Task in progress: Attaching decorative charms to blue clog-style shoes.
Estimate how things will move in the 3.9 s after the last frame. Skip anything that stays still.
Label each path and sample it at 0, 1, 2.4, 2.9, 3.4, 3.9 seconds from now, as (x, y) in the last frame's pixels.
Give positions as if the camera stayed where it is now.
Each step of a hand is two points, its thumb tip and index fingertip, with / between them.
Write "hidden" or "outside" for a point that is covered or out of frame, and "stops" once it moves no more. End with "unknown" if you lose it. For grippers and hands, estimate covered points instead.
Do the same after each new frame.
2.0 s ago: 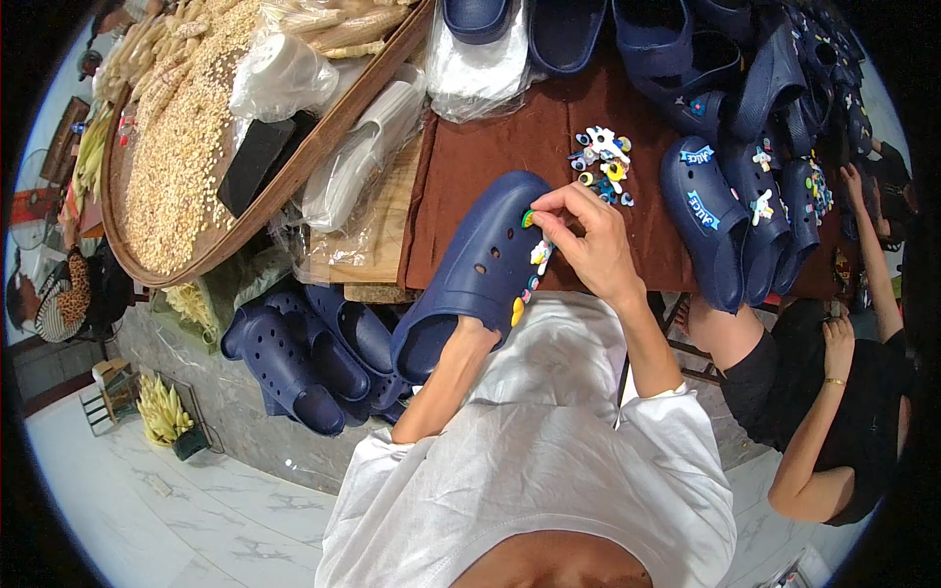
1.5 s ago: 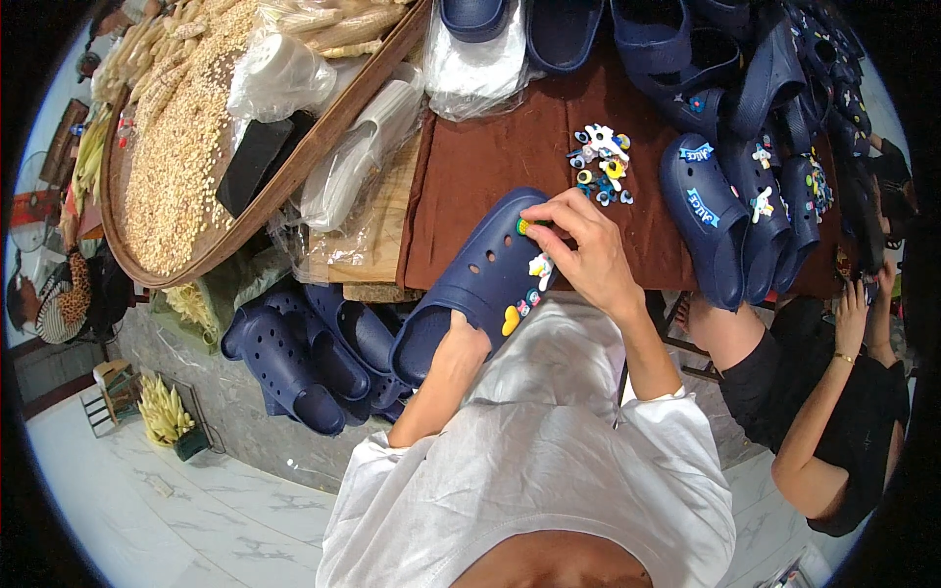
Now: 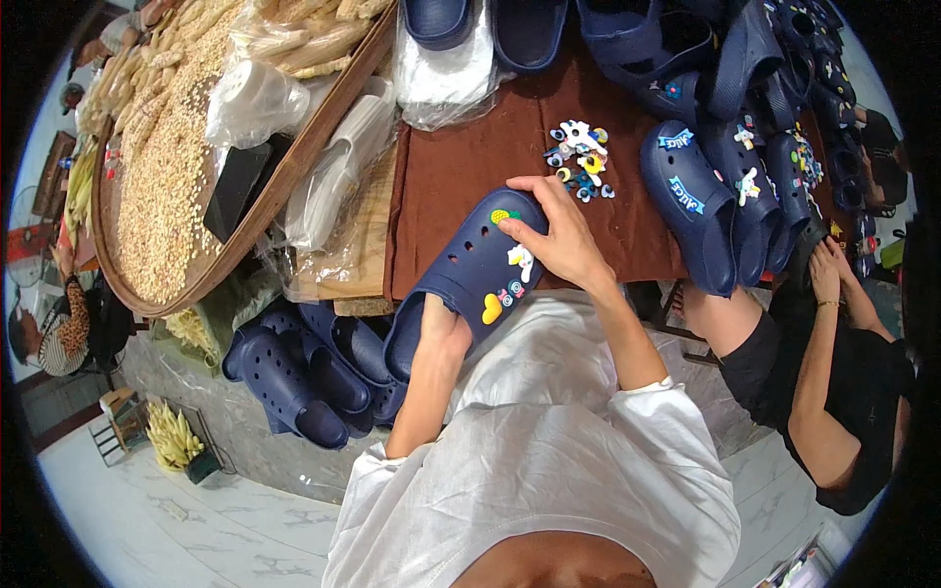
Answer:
pineapple charm: (504, 216) (509, 219) hidden (533, 228) stops
pink candy charm: hidden hidden (493, 240) (515, 241) (505, 238) (506, 243)
right hand: (508, 227)/(516, 184) (554, 154)/(555, 147) (502, 244)/(501, 231) (519, 246)/(522, 205) (510, 245)/(513, 200) (506, 139)/(504, 126)

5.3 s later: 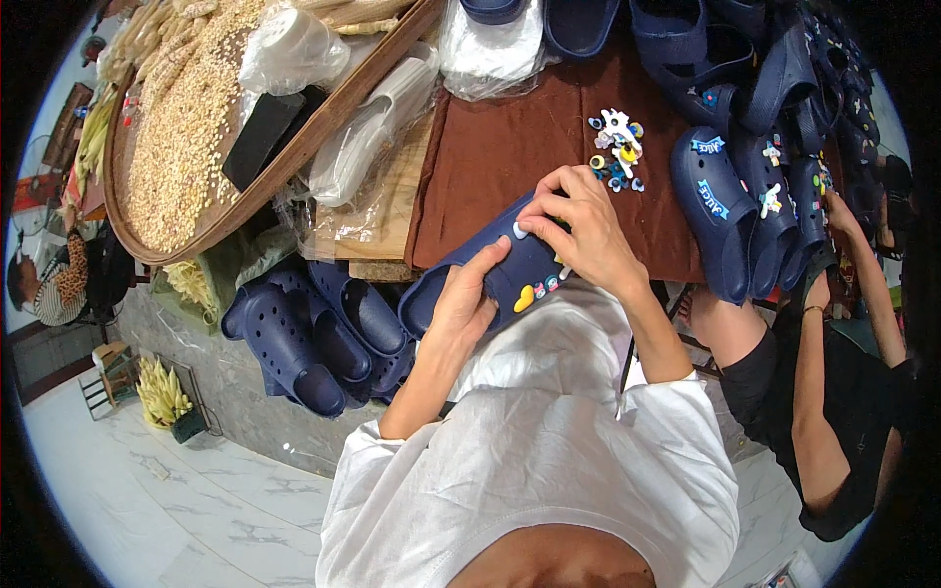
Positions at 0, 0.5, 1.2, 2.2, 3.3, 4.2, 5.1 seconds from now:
navy blue clog: (485, 268) (490, 263) (499, 266) (496, 261) (524, 248) (525, 245) (524, 223)
pineapple charm: hidden hidden (560, 227) (547, 235) (606, 223) (600, 220) (581, 192)
pink candy charm: hidden hidden (541, 240) (522, 242) (582, 228) (576, 223) (556, 200)
pale blue heart charm: (520, 229) (516, 242) (520, 251) (502, 255) (560, 238) (555, 233) (536, 213)
round yellow charm: hidden hidden hidden hidden (543, 248) (539, 249) (518, 225)
left hand: (506, 240)/(516, 233) (511, 247)/(516, 240) (518, 256)/(518, 244) (493, 252)/(492, 245) (527, 236)/(532, 238) (531, 243)/(534, 238) (516, 220)/(520, 216)
right hand: (528, 227)/(533, 221) (527, 244)/(531, 236) (552, 260)/(549, 245) (596, 166)/(598, 153) (556, 274)/(547, 261) (550, 260)/(555, 246) (577, 269)/(577, 263)

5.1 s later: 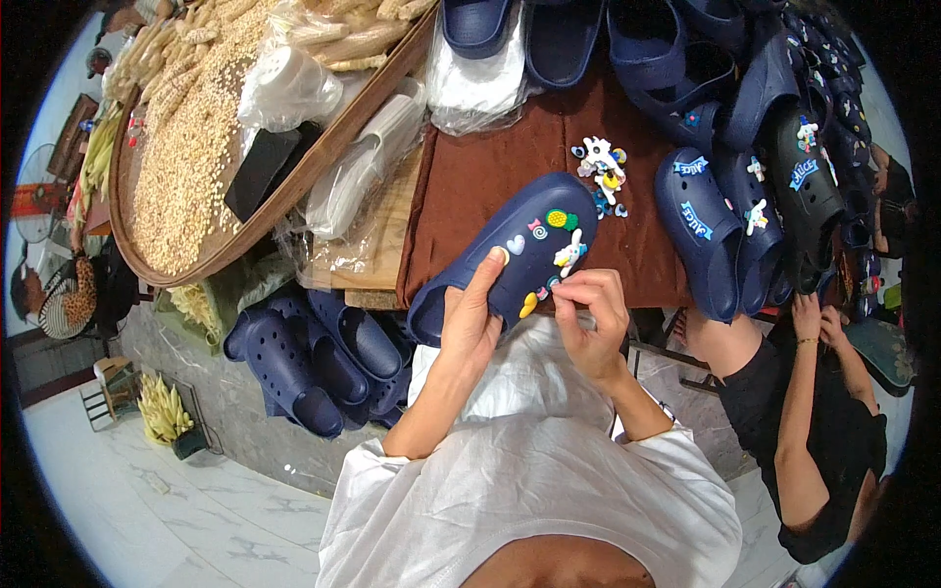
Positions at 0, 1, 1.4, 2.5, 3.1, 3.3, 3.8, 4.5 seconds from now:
navy blue clog: (507, 253) (485, 189) (460, 12) outside outside outside hidden hidden
navy blue clog: (287, 369) (287, 369) (287, 369) (287, 369) (291, 356) (346, 323) (502, 270) hidden
pineapple charm: (562, 220) (468, 117) outside hidden hidden hidden hidden hidden
pink candy charm: (538, 229) (451, 142) hidden hidden hidden hidden hidden hidden
pale blue heart charm: (516, 244) (442, 167) hidden hidden hidden hidden hidden hidden
round yellow charm: (501, 254) (433, 190) hidden hidden hidden hidden hidden hidden
white puppy charm with blue hat: hidden hidden hidden hidden hidden (604, 149) (580, 165) (526, 206)
left hand: (498, 251)/(505, 245) (411, 211)/(445, 192) (430, 296)/(431, 277) (329, 379)/(320, 387) (271, 394)/(278, 375) (315, 374)/(327, 344) (493, 295)/(495, 289) unknown
right hand: (558, 296)/(557, 291) (489, 298)/(512, 256) (488, 43)/(498, 43) outside (580, 185)/(582, 170) (596, 164)/(617, 136) (584, 181)/(590, 162) (537, 204)/(540, 181)

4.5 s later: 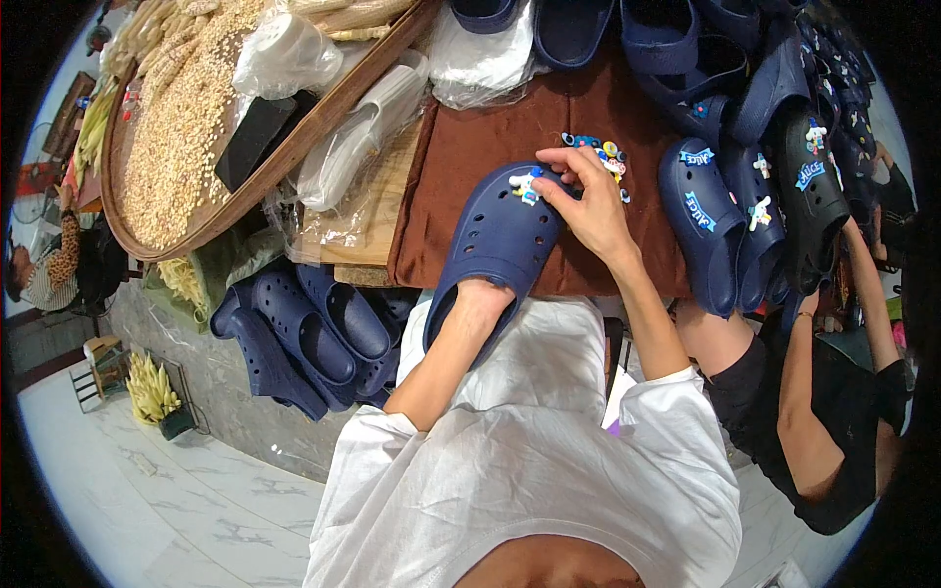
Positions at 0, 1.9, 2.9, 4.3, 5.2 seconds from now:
navy blue clog: hidden (469, 251) (481, 241) (481, 231) (474, 232)
white puppy charm with blue hat: (526, 185) (521, 192) (517, 179) (504, 167) (505, 168)
pink candy charm: hidden hidden hidden (606, 206) (532, 185)
round yellow charm: hidden hidden (595, 189) (571, 221) (571, 221)
right hand: (539, 184)/(542, 160) (520, 206)/(525, 177) (598, 195)/(597, 182) (614, 212)/(614, 199) (539, 185)/(534, 175)

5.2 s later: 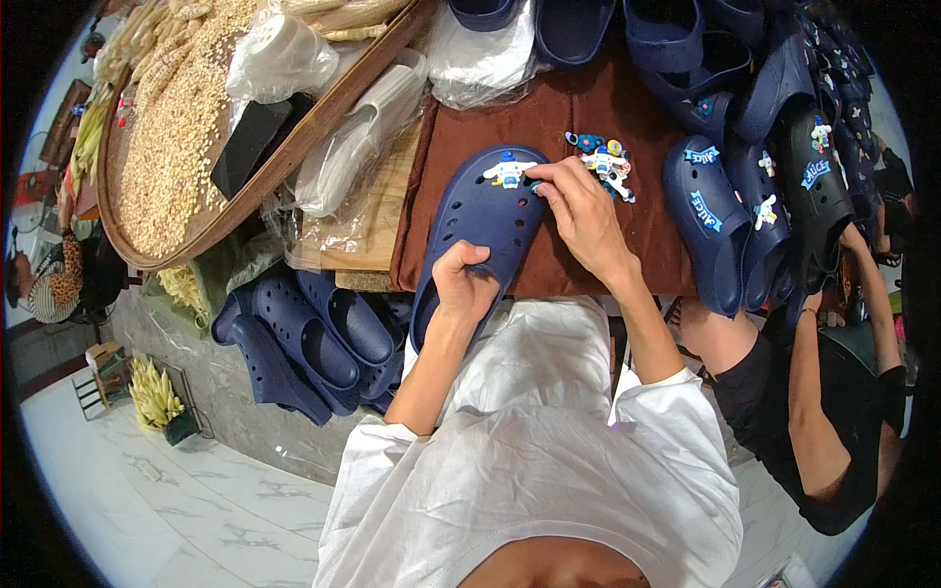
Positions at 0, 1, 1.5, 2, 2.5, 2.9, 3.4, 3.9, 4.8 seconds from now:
navy blue clog: (478, 235) (476, 247) (475, 244) (478, 251) (480, 249) (480, 255) (479, 258) (481, 261) (470, 259)
white puppy charm with blue hat: (509, 171) (527, 194) (500, 187) (503, 190) (506, 189) (516, 199) (524, 206) (513, 204) (500, 202)
pink candy charm: (537, 187) (547, 210) (524, 202) (525, 205) (529, 204) (539, 213) (544, 222) (536, 219) (524, 218)
pale blue heart charm: hidden hidden hidden (618, 211) (557, 228) (530, 235) (534, 242) (528, 239) (514, 236)
left hand: (478, 248)/(489, 227) (482, 299)/(501, 272) (464, 249)/(473, 224) (463, 248)/(474, 226) (478, 258)/(488, 231) (495, 281)/(500, 266) (507, 301)/(506, 298) (489, 283)/(500, 260) (470, 270)/(479, 247)
right hand: (543, 187)/(538, 177) (544, 202)/(560, 184) (535, 218)/(541, 203) (604, 217)/(616, 205) (558, 232)/(559, 225) (533, 235)/(538, 230) (533, 242)/(542, 240) (534, 242)/(537, 242) (628, 199)/(638, 191)

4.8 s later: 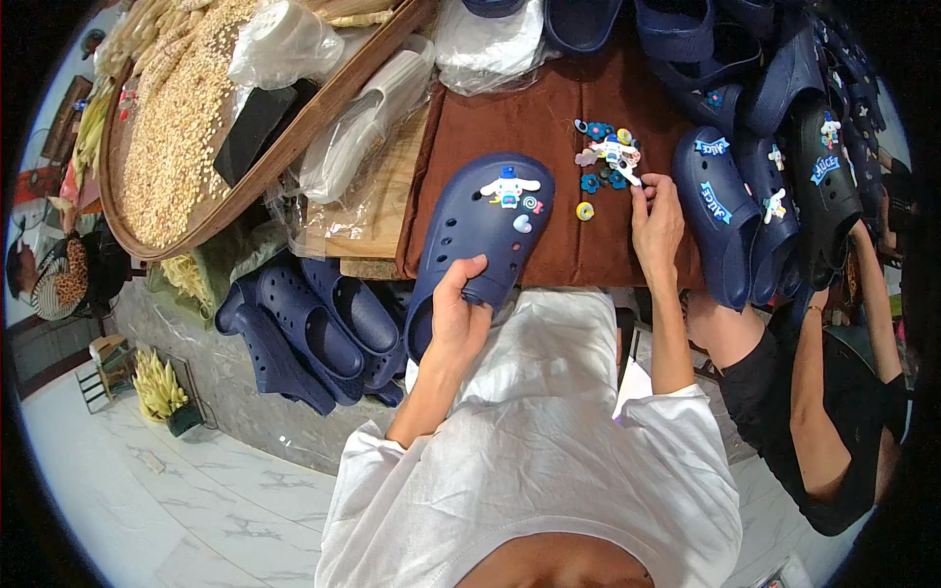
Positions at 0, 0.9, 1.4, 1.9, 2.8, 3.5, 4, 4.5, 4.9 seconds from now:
navy blue clog: (478, 245) (483, 239) (482, 238) (482, 243) (478, 247) (479, 248) (471, 235) (470, 225) (460, 240)
white puppy charm with blue hat: (509, 188) (501, 181) (501, 175) (506, 179) (520, 184) (528, 186) (495, 165) (486, 160) (520, 188)
pink candy charm: (532, 204) (525, 193) (526, 188) (531, 192) (542, 197) (529, 186) (519, 178) (511, 170) (536, 206)
pale blue heart charm: (522, 223) (519, 215) (519, 208) (524, 213) (534, 219) (539, 224) (510, 198) (505, 190) (524, 225)
round yellow charm: (585, 212) (585, 212) (584, 212) (529, 241) (530, 247) (536, 247) (512, 223) (509, 215) (519, 249)
small pale blue charm: hidden (553, 234) (546, 232) (546, 232) (546, 232) (546, 232) (546, 232) (545, 239) (570, 220)
left hand: (477, 257)/(486, 234) (470, 248)/(482, 231) (485, 257)/(484, 235) (514, 270)/(499, 240) (524, 282)/(516, 266) (517, 274)/(511, 250) (485, 246)/(482, 225) (429, 227)/(454, 206) (449, 248)/(464, 223)
right hand: (637, 188)/(647, 180) (554, 240)/(554, 231) (582, 218)/(592, 205) (532, 251)/(533, 232) (540, 256)/(535, 238) (547, 202)/(555, 171) (556, 186)/(557, 166) (547, 247)/(550, 230) (574, 226)/(571, 211)

